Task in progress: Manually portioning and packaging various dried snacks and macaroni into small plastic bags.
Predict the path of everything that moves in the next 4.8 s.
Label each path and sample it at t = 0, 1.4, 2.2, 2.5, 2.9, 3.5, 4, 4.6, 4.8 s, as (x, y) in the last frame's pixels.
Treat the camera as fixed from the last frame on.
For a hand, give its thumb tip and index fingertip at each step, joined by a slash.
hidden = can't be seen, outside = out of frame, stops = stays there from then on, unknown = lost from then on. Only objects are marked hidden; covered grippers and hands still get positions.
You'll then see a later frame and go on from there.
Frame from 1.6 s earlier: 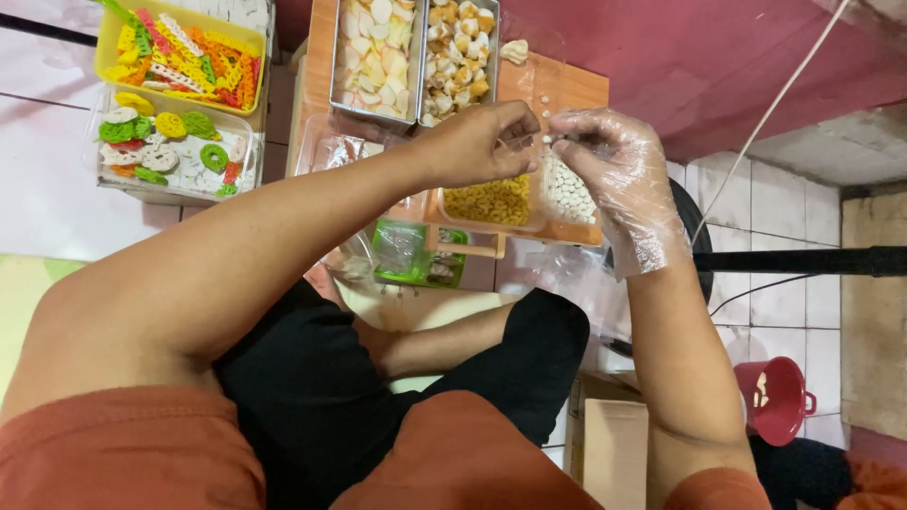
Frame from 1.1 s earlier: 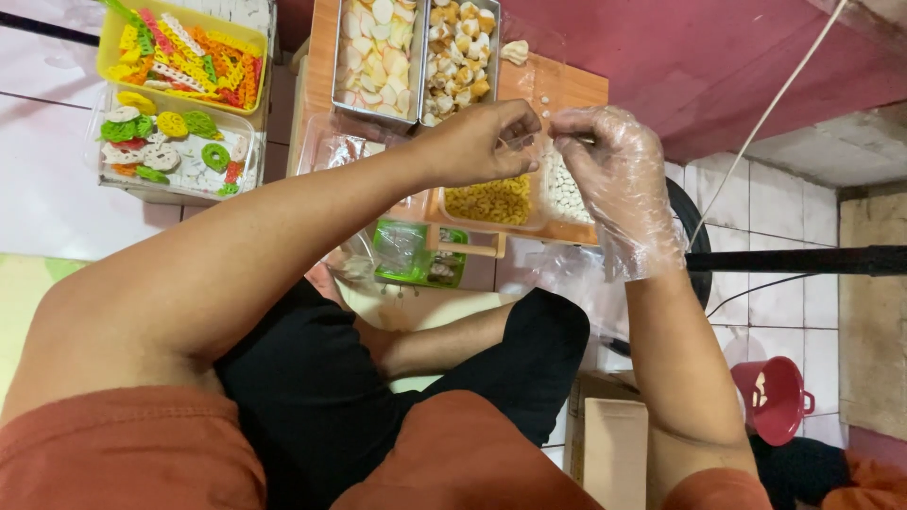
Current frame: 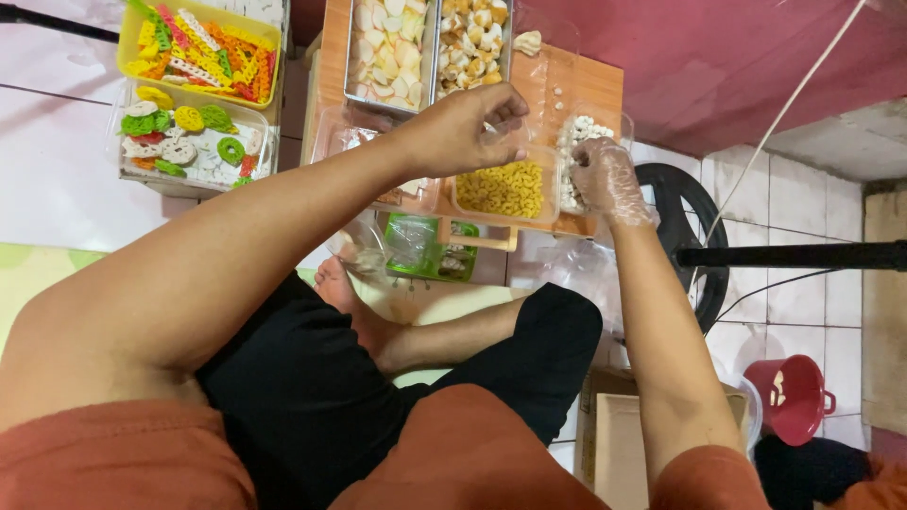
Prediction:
small clear pouch of white pellets: (507, 130) (520, 142) (514, 137) (511, 141) (515, 142) (533, 143) (532, 145) (520, 141) (516, 142)
left hand: (513, 156)/(518, 117) (523, 163)/(527, 131) (515, 161)/(523, 122) (512, 164)/(521, 124) (516, 161)/(521, 127) (530, 171)/(536, 136) (531, 168)/(537, 133) (522, 166)/(528, 129) (520, 164)/(525, 130)
right hand: (583, 173)/(577, 161) (552, 138)/(563, 124) (578, 176)/(580, 165) (579, 180)/(581, 169) (593, 164)/(591, 156) (557, 138)/(571, 121) (580, 133)/(587, 115) (570, 186)/(570, 158) (569, 186)/(572, 163)

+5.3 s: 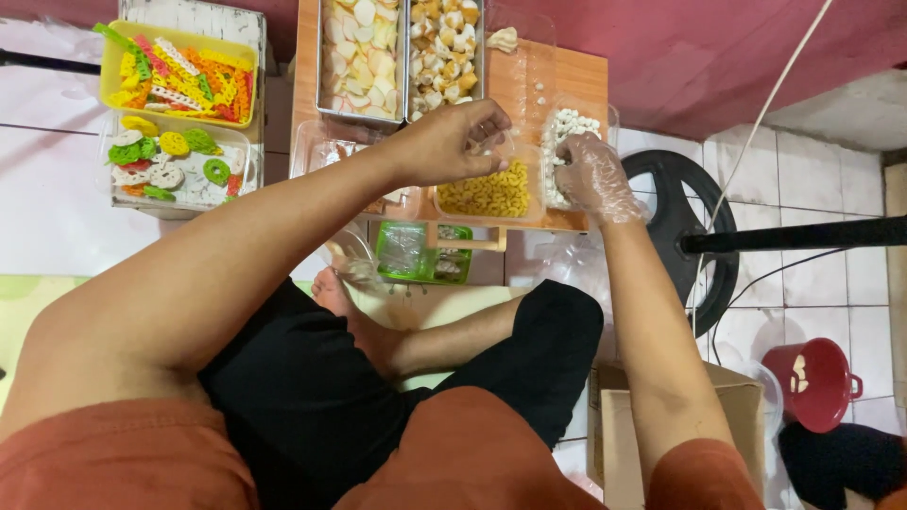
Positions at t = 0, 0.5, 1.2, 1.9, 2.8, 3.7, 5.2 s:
small clear pouch of white pellets: (493, 143) (496, 148) (505, 153) (507, 152) (496, 158) (438, 184) (359, 187)
left hand: (497, 168)/(501, 129) (500, 171)/(502, 134) (505, 175)/(507, 142) (505, 175)/(508, 143) (498, 176)/(501, 140) (441, 167)/(436, 168) (351, 166)/(358, 160)
right hand: (556, 173)/(560, 156) (562, 171)/(563, 160) (528, 153)/(547, 136) (523, 159)/(528, 132) (519, 162)/(523, 159) (463, 183)/(467, 172) (351, 289)/(343, 247)

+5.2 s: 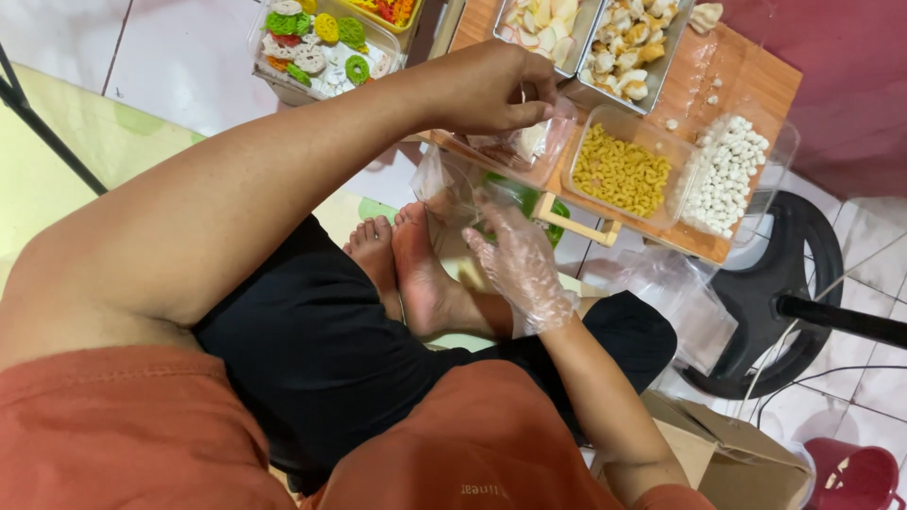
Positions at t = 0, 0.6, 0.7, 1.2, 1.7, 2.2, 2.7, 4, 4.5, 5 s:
clear plastic bag of mixed snacks: (448, 186) (454, 192) (453, 195) (508, 209) (532, 192) (484, 189) (460, 192) (429, 185) (432, 190) (441, 194)
small clear pouch of white pellets: (533, 137) (537, 141) (536, 140) (513, 220) (527, 205) hidden hidden hidden hidden hidden
silver seasoning sachet: hidden hidden hidden hidden hidden hidden hidden (525, 139) (512, 135) (486, 161)
left hand: (537, 112)/(544, 108) (532, 116)/(543, 110) (536, 116)/(543, 110) (590, 72)/(574, 123) (603, 102)/(568, 140) (587, 104)/(559, 122) (569, 105)/(546, 111) (418, 161)/(404, 157) (418, 164)/(402, 163) (425, 167)/(402, 165)
right hand: (468, 236)/(477, 190) (476, 226)/(474, 213) (476, 229)/(474, 219) (624, 232)/(616, 223) (638, 217)/(640, 210) (529, 225)/(527, 218) (501, 218)/(501, 213) (523, 158)/(529, 140) (515, 143)/(513, 124) (485, 155)/(500, 145)

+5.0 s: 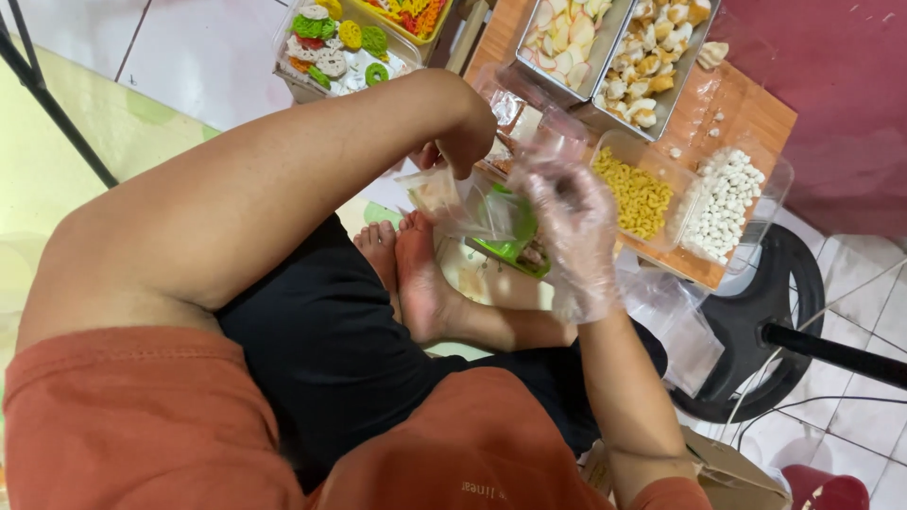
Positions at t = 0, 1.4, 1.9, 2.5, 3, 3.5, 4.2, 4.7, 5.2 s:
clear plastic bag of mixed snacks: (453, 200) (448, 200) (448, 201) (446, 198) (449, 198) (455, 199) (454, 203) (634, 220) (741, 264)
small clear pouch of white pellets: hidden hidden hidden hidden hidden hidden hidden (625, 239) (714, 277)
brown seasoning sachet: hidden (508, 124) (502, 118) (528, 140) hidden hidden hidden hidden hidden
left hand: (449, 174)/(425, 171) (448, 176)/(425, 171) (443, 179)/(423, 174) (444, 176)/(421, 172) (455, 173)/(433, 167) (455, 169)/(434, 160) (488, 158)/(447, 149) (684, 176)/(683, 172) (799, 212)/(798, 213)
right hand: (516, 167)/(530, 159) (498, 146)/(514, 101) (494, 127)/(505, 102) (540, 145)/(546, 135) (508, 218)/(515, 199) (501, 234)/(493, 205) (481, 239)/(481, 217) (710, 250)/(718, 235) (817, 296)/(819, 285)

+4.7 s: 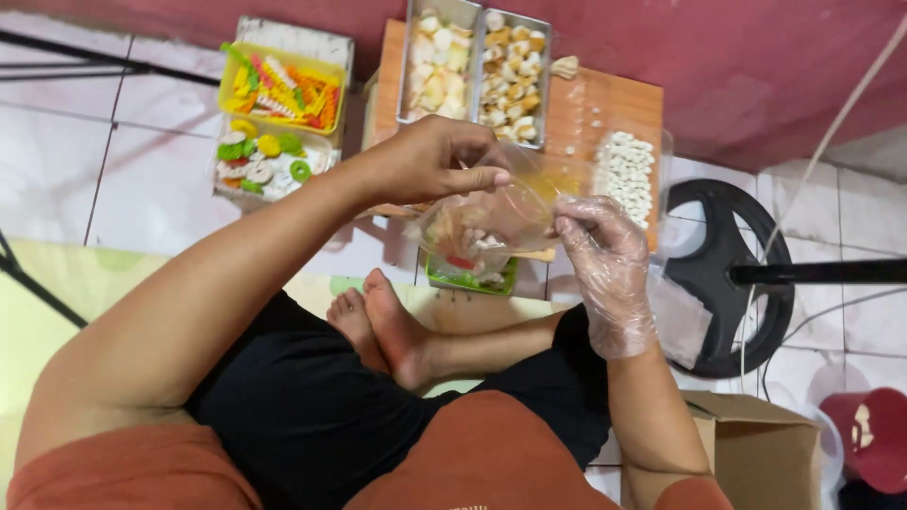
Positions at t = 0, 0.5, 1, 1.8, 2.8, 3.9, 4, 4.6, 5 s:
clear plastic bag of mixed snacks: (482, 221) (583, 225) (594, 221) (608, 234) (596, 243) (589, 240) (589, 240) (827, 396) (745, 461)
small clear pouch of white pellets: (482, 239) (567, 244) (579, 239) (594, 259) (586, 260) (571, 257) (571, 257) (798, 397) (737, 454)
left hand: (497, 173)/(499, 171) (595, 169)/(596, 171) (620, 176)/(621, 169) (599, 190)/(590, 189) (596, 210)/(587, 206) (575, 212)/(567, 198) (579, 212)/(577, 204) (589, 185)/(598, 180) (593, 193)/(600, 187)
right hand: (556, 223)/(555, 208) (660, 229)/(662, 219) (654, 245)/(662, 245) (684, 237)/(674, 250) (647, 254)/(655, 253) (630, 262)/(640, 261) (633, 266)/(641, 263) (878, 443)/(866, 439) (796, 491)/(783, 500)

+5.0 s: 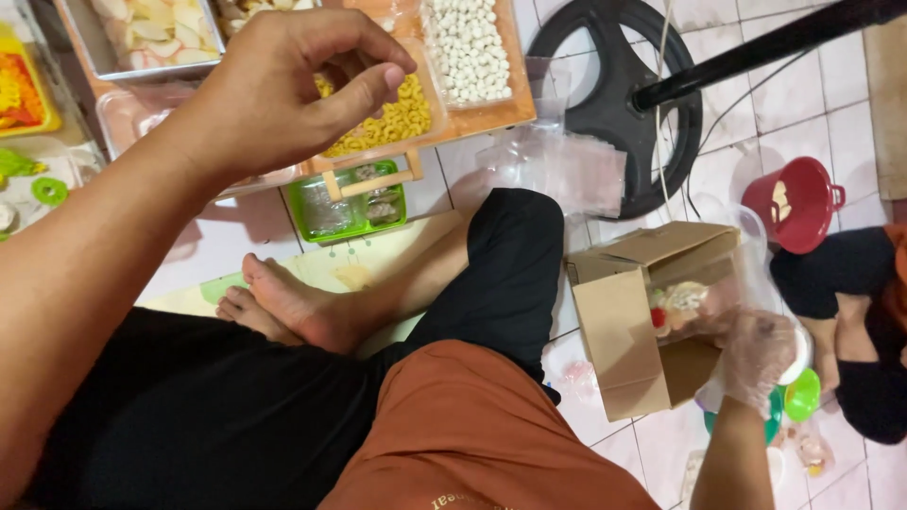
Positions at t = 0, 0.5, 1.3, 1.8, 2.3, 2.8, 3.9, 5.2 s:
empty clear plastic bag: (574, 170) (574, 170) (574, 170) (574, 170) (574, 170) (551, 166) (558, 164) (376, 249)
left hand: (392, 85)/(400, 73) (362, 90)/(368, 89) (329, 71)/(331, 63) unknown
right hand: (744, 315)/(733, 325) (648, 281)/(660, 282) (665, 279)/(663, 288) (714, 226)/(723, 229) (503, 168)/(508, 166) (548, 149)/(579, 138) (596, 143)/(590, 141) (344, 279)/(323, 269)

